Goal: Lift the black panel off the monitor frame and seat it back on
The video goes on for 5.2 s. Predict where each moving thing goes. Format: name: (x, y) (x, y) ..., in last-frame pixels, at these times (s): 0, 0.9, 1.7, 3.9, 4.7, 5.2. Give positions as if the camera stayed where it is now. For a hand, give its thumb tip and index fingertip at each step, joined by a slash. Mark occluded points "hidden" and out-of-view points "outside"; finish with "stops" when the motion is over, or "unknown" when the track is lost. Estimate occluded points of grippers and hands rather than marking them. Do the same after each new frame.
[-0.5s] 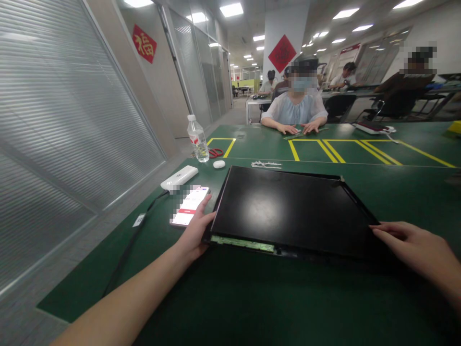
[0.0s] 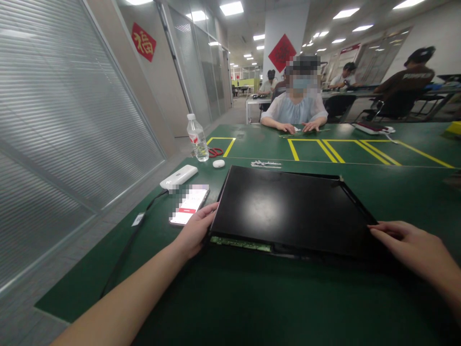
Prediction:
black display panel: (287, 204) (289, 207) (291, 195) (446, 208) (438, 204) (423, 200)
left hand: (229, 214)/(228, 203) (230, 220)/(229, 208) (225, 214)/(225, 192) (231, 253)/(241, 222) stops
right hand: (370, 229)/(374, 233) (368, 229)/(369, 233) (373, 222)/(373, 217) outside outside unknown

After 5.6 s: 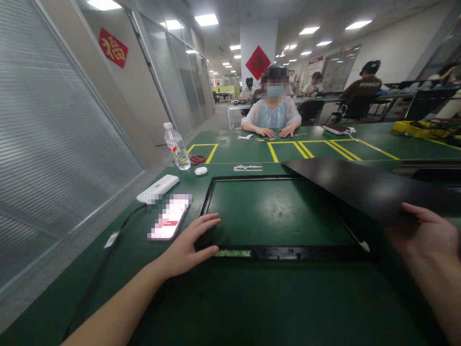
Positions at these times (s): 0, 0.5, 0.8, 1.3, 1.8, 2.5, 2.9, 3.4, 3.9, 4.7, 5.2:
black display panel: (364, 187) (304, 205) (289, 211) (266, 191) (269, 194) (274, 198) (272, 199) (267, 199) (259, 203) (266, 205) (268, 205)
left hand: (214, 247)/(221, 220) (187, 208)/(204, 204) (194, 222)/(207, 204) (190, 214)/(191, 193) (200, 216)/(199, 195) (207, 220)/(205, 198) (207, 220)/(205, 200) (202, 217)/(202, 199) (194, 212)/(196, 199) (203, 213)/(202, 201) (207, 212)/(207, 200)

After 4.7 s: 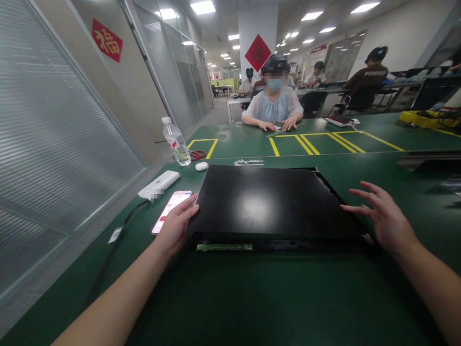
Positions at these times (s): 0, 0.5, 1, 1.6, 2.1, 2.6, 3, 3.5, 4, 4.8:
left hand: (204, 207)/(203, 195) (209, 206)/(208, 194) (211, 209)/(210, 196) (210, 211)/(211, 197) (210, 211)/(210, 197) (210, 210)/(210, 198) (210, 211)/(208, 200) (212, 215)/(211, 205) (211, 216)/(213, 206) (208, 217)/(210, 205)
right hand: (364, 192)/(359, 184) (365, 191)/(358, 185) (347, 201)/(339, 192) (334, 209)/(328, 206) (332, 210)/(328, 211) (332, 209)/(329, 212) (332, 209)/(331, 212) (336, 210)/(331, 211) stops

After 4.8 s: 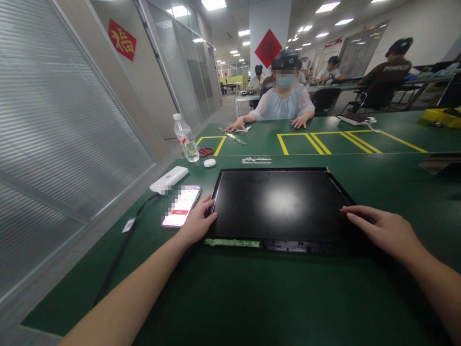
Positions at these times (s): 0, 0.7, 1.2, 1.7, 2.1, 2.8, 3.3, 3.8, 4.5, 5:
left hand: (216, 213)/(217, 202) (218, 219)/(218, 203) (212, 216)/(212, 204) (209, 214)/(214, 204) (208, 207)/(208, 197) (215, 211)/(209, 197) (219, 211)/(217, 199) (210, 209)/(222, 200) (222, 219)/(223, 203) (216, 215)/(218, 196)
right hand: (347, 214)/(342, 213) (346, 214)/(342, 213) (359, 209)/(353, 209) (357, 215)/(355, 209) (356, 214)/(356, 209) (357, 214)/(357, 210) (355, 214)/(356, 209) (355, 215)/(354, 208) (356, 214)/(355, 208) (355, 210)/(356, 204)

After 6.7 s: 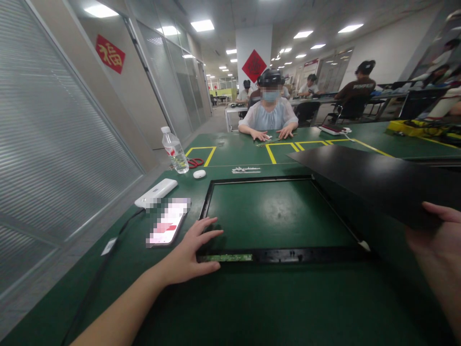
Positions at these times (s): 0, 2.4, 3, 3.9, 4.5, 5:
black display panel: hidden (294, 204) (265, 200) (257, 203) (263, 206) (266, 206)
left hand: (218, 265)/(223, 232) (194, 224)/(203, 209) (183, 218)/(188, 204) (187, 221)/(189, 203) (197, 225)/(197, 210) (201, 227)/(201, 210)

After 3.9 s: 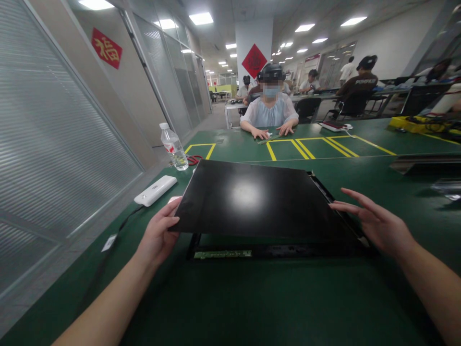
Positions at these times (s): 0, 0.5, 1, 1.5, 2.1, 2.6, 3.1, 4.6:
black display panel: (256, 199) (261, 202) (264, 202) stops
left hand: (185, 217)/(187, 200) (195, 221)/(195, 206) (199, 222)/(199, 206) (201, 223)/(201, 208) stops
right hand: (358, 197)/(340, 191) (357, 195)/(343, 193) (357, 196)/(345, 196) (349, 201)/(339, 205) (339, 205)/(336, 203) (337, 206)/(334, 206) stops

